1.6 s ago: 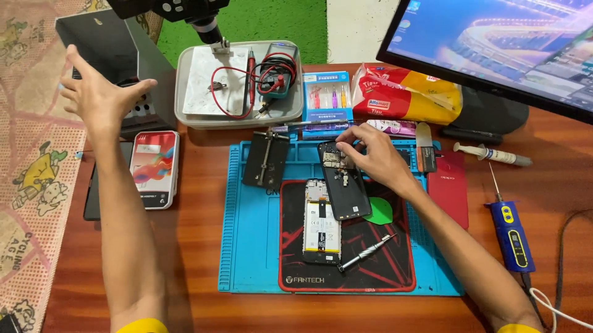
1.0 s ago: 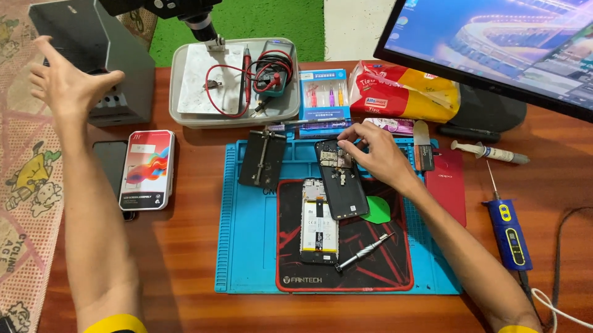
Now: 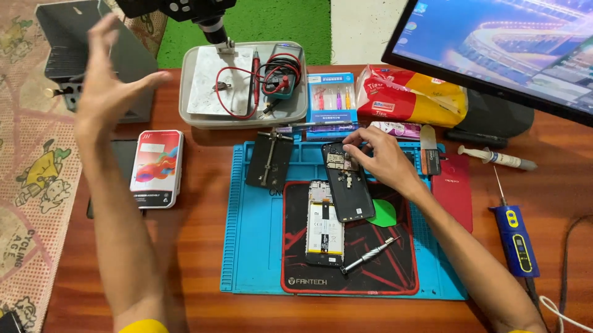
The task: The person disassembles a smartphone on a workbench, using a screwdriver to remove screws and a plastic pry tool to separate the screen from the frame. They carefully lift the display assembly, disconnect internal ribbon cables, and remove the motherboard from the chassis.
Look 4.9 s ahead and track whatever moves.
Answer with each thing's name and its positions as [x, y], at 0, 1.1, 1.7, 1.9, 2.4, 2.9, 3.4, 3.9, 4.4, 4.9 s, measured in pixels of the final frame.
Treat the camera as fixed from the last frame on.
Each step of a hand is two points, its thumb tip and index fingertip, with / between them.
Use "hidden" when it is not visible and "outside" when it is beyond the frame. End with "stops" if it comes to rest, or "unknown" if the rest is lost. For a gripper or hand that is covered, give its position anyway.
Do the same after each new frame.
translucent plastic tray with multimeter: [244, 85] [247, 84] [255, 83] [260, 82] stops
digital microscope with screen: [215, 32] [215, 32] [231, 30] [235, 28] [232, 24] [234, 24] [218, 9] outside [117, 19] [117, 13]
left hand: [170, 74]/[118, 13] [185, 81]/[184, 63] [194, 77]/[194, 60] [198, 75]/[198, 59] [241, 93]/[216, 75] [270, 99]/[223, 88] [266, 100]/[219, 90] [245, 94]/[197, 90] [197, 107]/[148, 101] [196, 101]/[156, 105]
right hand: [346, 148]/[347, 145] [352, 135]/[352, 115] [359, 135]/[359, 117] [357, 127]/[363, 112] unknown

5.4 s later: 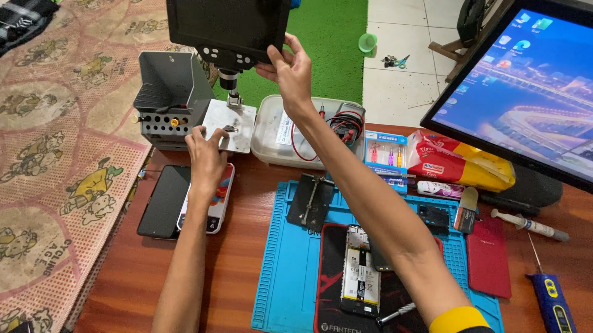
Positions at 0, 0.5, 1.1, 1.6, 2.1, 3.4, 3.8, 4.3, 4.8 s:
digital microscope with screen: [228, 74] [228, 87] [221, 92] [227, 91] stops
black circuit board holder clamp: [310, 201] [310, 201] [310, 201] [310, 201] [310, 201] [265, 139] [283, 127] [289, 128] [290, 134]
left hand: [226, 153]/[225, 139] [214, 159]/[231, 144] [214, 161]/[233, 147] [214, 161]/[232, 149] [223, 167]/[228, 165] [280, 154]/[258, 138] [296, 137]/[273, 119] [299, 140]/[281, 127] [358, 213]/[359, 208]
right hand: [270, 48]/[275, 34] [261, 57]/[264, 43] [248, 62]/[251, 49] [259, 59]/[258, 45] [273, 67]/[276, 49] [433, 180]/[424, 171] [431, 184]/[423, 172] [429, 188]/[422, 180] [409, 221]/[406, 210]

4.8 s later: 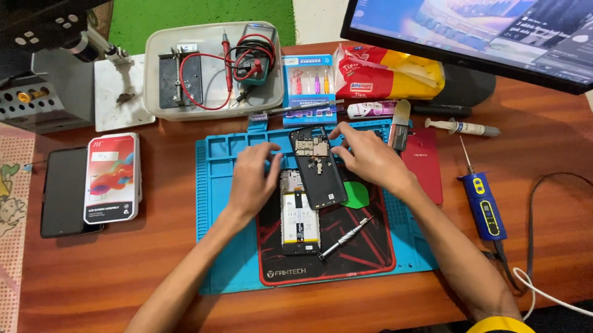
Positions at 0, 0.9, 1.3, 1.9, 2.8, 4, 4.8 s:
flat metal pry blade: [399, 126] [401, 111] [397, 119] [297, 155] [263, 147] [267, 152] [267, 152]
red phone back cover: [424, 165] [424, 165] [424, 165] [424, 165] [424, 165] [403, 152] [222, 163]
left hand: [280, 156]/[281, 150] [298, 159]/[300, 144] [294, 157]/[299, 143] [288, 159]/[292, 141] [269, 146]/[266, 137] [297, 163]/[302, 152] [216, 149]/[222, 141]
right hand: [334, 152]/[331, 140] [384, 127]/[404, 102] [396, 119]/[406, 93] [312, 152]/[304, 123] [325, 166]/[328, 142] [383, 163]/[411, 128] [329, 148]/[325, 137]

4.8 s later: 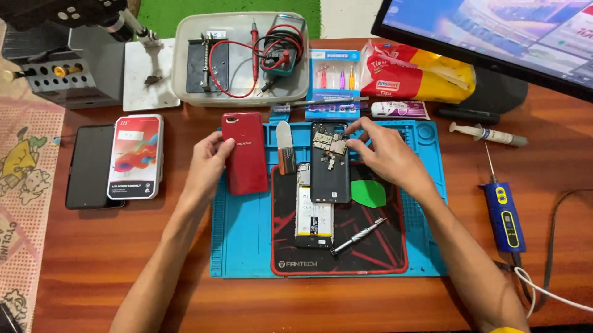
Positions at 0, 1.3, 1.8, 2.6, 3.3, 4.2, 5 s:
flat metal pry blade: [285, 148] [285, 148] [285, 148] [316, 134] [337, 125] stops
red phone back cover: [245, 153] [265, 160] [261, 158] [243, 152] stops
black phone housing with circuit parts: [330, 163] [415, 166] [439, 166] stops
opened smartphone with exposed battery: [314, 209] [314, 209] [314, 209] [314, 209] [314, 209] [315, 214] [314, 138]
left hand: [239, 139]/[245, 132] [259, 126]/[238, 122] [268, 137]/[259, 127] [300, 130]/[295, 115] [312, 205]/[307, 158] [309, 225]/[302, 173] [291, 127]/[329, 130]
right hand: [351, 146]/[348, 135] [435, 158]/[431, 139] [461, 162]/[464, 150] [319, 149]/[320, 140] [347, 136]/[355, 143] [320, 169]/[328, 172] [345, 215]/[342, 192]

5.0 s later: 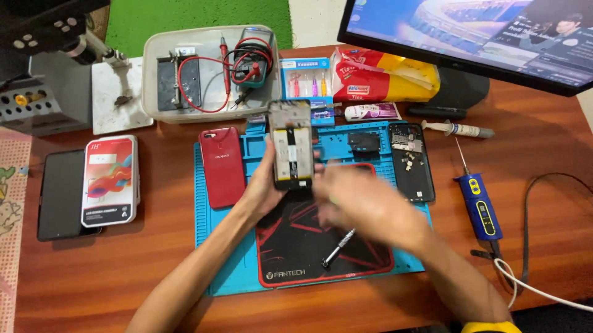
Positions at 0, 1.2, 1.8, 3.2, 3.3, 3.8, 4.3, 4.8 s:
opened smartphone with exposed battery: [292, 146] [282, 137] [282, 136] [289, 143] [289, 144] [291, 144] [287, 143] [285, 140]
silver precision screwdriver: [339, 248] [295, 164] [297, 162] [293, 167] [287, 165] [286, 165] [343, 100] [335, 109]
left hand: [267, 138]/[306, 137] [255, 131]/[286, 125] [253, 129]/[286, 124] [249, 129]/[284, 119] [246, 127]/[286, 117] [247, 129]/[290, 119] [251, 135]/[286, 122] [250, 136]/[282, 121]
right hand: [329, 220]/[323, 197] [293, 168]/[306, 150] [286, 170]/[297, 163] [279, 180]/[284, 165] [281, 175]/[281, 159] [285, 178]/[283, 154] [334, 115]/[329, 104] [335, 117]/[327, 106]

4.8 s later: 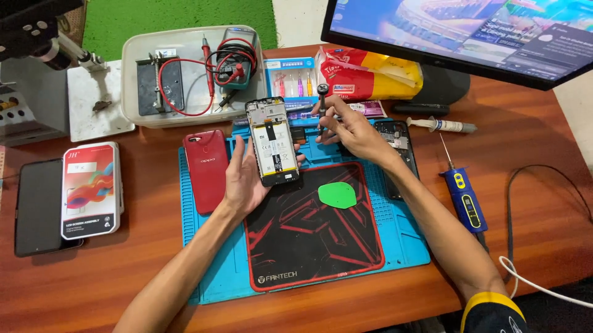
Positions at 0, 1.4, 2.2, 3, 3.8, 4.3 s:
silver precision screwdriver: [322, 109] [291, 168] [290, 163] [285, 168] [283, 166] [326, 100]
right hand: [322, 117]/[313, 106] [279, 178]/[286, 159] [283, 170]/[290, 152] [278, 178]/[283, 162] [278, 176]/[277, 155] [317, 119]/[311, 104]

